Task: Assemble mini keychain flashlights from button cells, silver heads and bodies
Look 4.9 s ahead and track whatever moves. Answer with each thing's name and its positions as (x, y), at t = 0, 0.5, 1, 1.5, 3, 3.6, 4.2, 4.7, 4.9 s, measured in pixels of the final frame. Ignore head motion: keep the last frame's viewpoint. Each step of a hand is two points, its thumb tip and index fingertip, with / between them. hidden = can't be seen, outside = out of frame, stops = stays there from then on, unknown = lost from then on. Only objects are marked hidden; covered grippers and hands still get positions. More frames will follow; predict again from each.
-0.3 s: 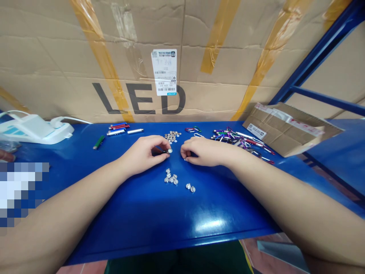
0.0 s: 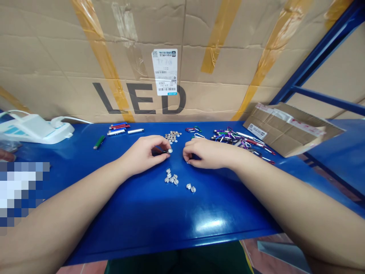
small button cell: (188, 161) hidden hidden hidden hidden (207, 211) (185, 177) (168, 151) (167, 152)
left hand: (170, 154)/(169, 152) (169, 154)/(169, 152) (169, 154)/(169, 152) (170, 154)/(168, 151) (170, 154)/(168, 152) (167, 156)/(166, 154) (166, 157)/(166, 154) stops
right hand: (190, 161)/(189, 164) (193, 164)/(190, 167) (194, 164)/(192, 170) (197, 168)/(194, 172) (198, 168)/(195, 174) (220, 250)/(204, 222) (233, 257)/(222, 260) (174, 152)/(172, 156) (172, 155)/(170, 160)

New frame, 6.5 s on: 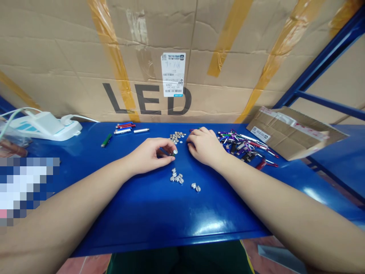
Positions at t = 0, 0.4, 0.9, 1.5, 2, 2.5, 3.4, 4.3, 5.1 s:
silver flashlight head: (180, 177) (180, 177) (180, 177) (180, 177) (183, 183) (185, 191) (182, 151) hidden (179, 151)
silver flashlight head: (181, 181) (181, 181) (181, 181) (181, 181) (181, 189) stops
left hand: (175, 158)/(174, 154) (175, 159)/(175, 155) (174, 158)/(175, 154) (175, 157)/(175, 154) (176, 158)/(175, 154) (175, 158)/(175, 154) (178, 156)/(180, 153) (179, 157)/(179, 157) (177, 152)/(182, 151)
right hand: (190, 142)/(188, 144) (190, 148)/(189, 151) (178, 155)/(177, 157) (181, 155)/(179, 154) (186, 177)/(183, 180) (190, 194)/(185, 187) (187, 153)/(183, 154) (182, 156)/(186, 158) (178, 148)/(184, 158)

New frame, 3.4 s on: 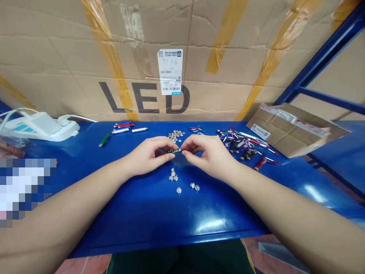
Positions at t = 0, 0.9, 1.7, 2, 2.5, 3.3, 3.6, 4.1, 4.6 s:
green flashlight body: (173, 152) (174, 154) (169, 150) (169, 151) (171, 151) (171, 150) (167, 147) (168, 146) (169, 145)
green carabiner clip: (203, 136) (203, 136) (203, 136) (203, 136) (203, 136) (203, 136) (201, 138) (200, 139) (188, 140)
left hand: (176, 155)/(178, 152) (177, 156)/(178, 156) (175, 151)/(180, 150) (176, 152)/(181, 150) (176, 152)/(181, 150) (174, 152)/(179, 150) (171, 148)/(174, 146) (174, 148)/(174, 146) (174, 147)/(177, 143)
right hand: (185, 152)/(181, 153) (180, 155)/(184, 157) (176, 147)/(182, 157) (181, 148)/(184, 156) (181, 147)/(185, 158) (183, 144)/(188, 156) (204, 138)/(198, 139) (203, 140)/(201, 142) (188, 139)/(188, 133)

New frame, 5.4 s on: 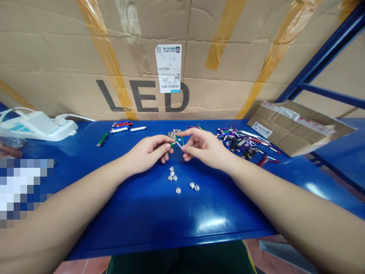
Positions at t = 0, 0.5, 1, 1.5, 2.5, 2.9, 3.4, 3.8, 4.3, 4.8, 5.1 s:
green flashlight body: (169, 145) (169, 145) (169, 144) (169, 143) (168, 144) (168, 142) (173, 149) (207, 132) (219, 147) (217, 147) hidden
green carabiner clip: (180, 142) (179, 141) (179, 142) (178, 140) (178, 140) (178, 142) (184, 147) (213, 118) (220, 131) (218, 137) (213, 137)
left hand: (175, 145)/(175, 144) (174, 146)/(175, 143) (176, 148)/(175, 145) (176, 147)/(174, 145) (177, 146)/(175, 145) (174, 143)/(173, 141) (176, 153)/(178, 150) (173, 154)/(178, 144) (173, 154)/(177, 149) (172, 154)/(176, 150) (170, 152)/(173, 148)
right hand: (181, 149)/(177, 136) (178, 148)/(182, 139) (177, 151)/(181, 141) (177, 147)/(178, 137) (177, 147)/(177, 137) (177, 149)/(175, 139) (181, 150)/(177, 143) (208, 120)/(209, 119) (219, 135)/(217, 131) (216, 143)/(212, 142) (222, 146)/(215, 143)

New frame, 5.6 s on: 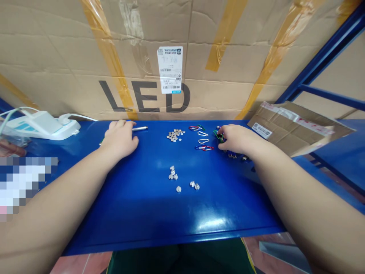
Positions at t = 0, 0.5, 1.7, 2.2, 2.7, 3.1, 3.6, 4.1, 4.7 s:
silver flashlight body: (140, 129) (139, 131) (153, 139) (152, 141) (158, 143) (165, 147) (169, 150) (170, 148) (176, 153)
small button cell: (180, 139) (180, 139) (181, 140) (178, 143) (186, 151) (187, 152) (188, 153) (188, 154) (190, 157)
left hand: (137, 137)/(137, 125) (140, 135)/(140, 132) (152, 141)/(152, 139) (153, 142)/(152, 141) (159, 145)/(158, 143) (165, 149)/(166, 148) (169, 152)/(171, 150) (170, 153)/(169, 142) (177, 155)/(178, 153)
right hand: (221, 145)/(220, 136) (218, 143)/(225, 141) (187, 141)/(182, 139) (187, 146)/(178, 146) (191, 150)/(186, 154) (191, 152)/(189, 156) (192, 152)/(188, 154) (196, 154)/(190, 156) (196, 158)/(191, 160)

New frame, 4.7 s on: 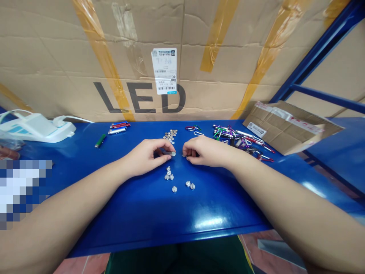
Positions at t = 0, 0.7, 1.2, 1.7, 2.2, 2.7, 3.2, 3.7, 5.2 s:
silver flashlight body: (169, 153) (168, 154) (168, 153) (165, 148) (163, 147) (167, 150) (168, 153) (169, 151) (169, 146)
small button cell: (185, 158) (174, 154) (178, 151) (184, 155) (184, 155) hidden hidden hidden hidden
left hand: (172, 156)/(174, 153) (173, 156)/(174, 152) (173, 156)/(173, 153) (168, 151)/(173, 148) (167, 150)/(168, 150) (171, 153)/(172, 155) (171, 154)/(175, 156) (171, 154)/(176, 154) (164, 145)/(175, 147)
right hand: (191, 158)/(186, 160) (176, 155)/(175, 155) (178, 153)/(178, 151) (187, 148)/(185, 150) (190, 148)/(187, 151) (176, 151)/(175, 149) (174, 153)/(172, 151) (179, 148)/(178, 146) (174, 159)/(172, 153)

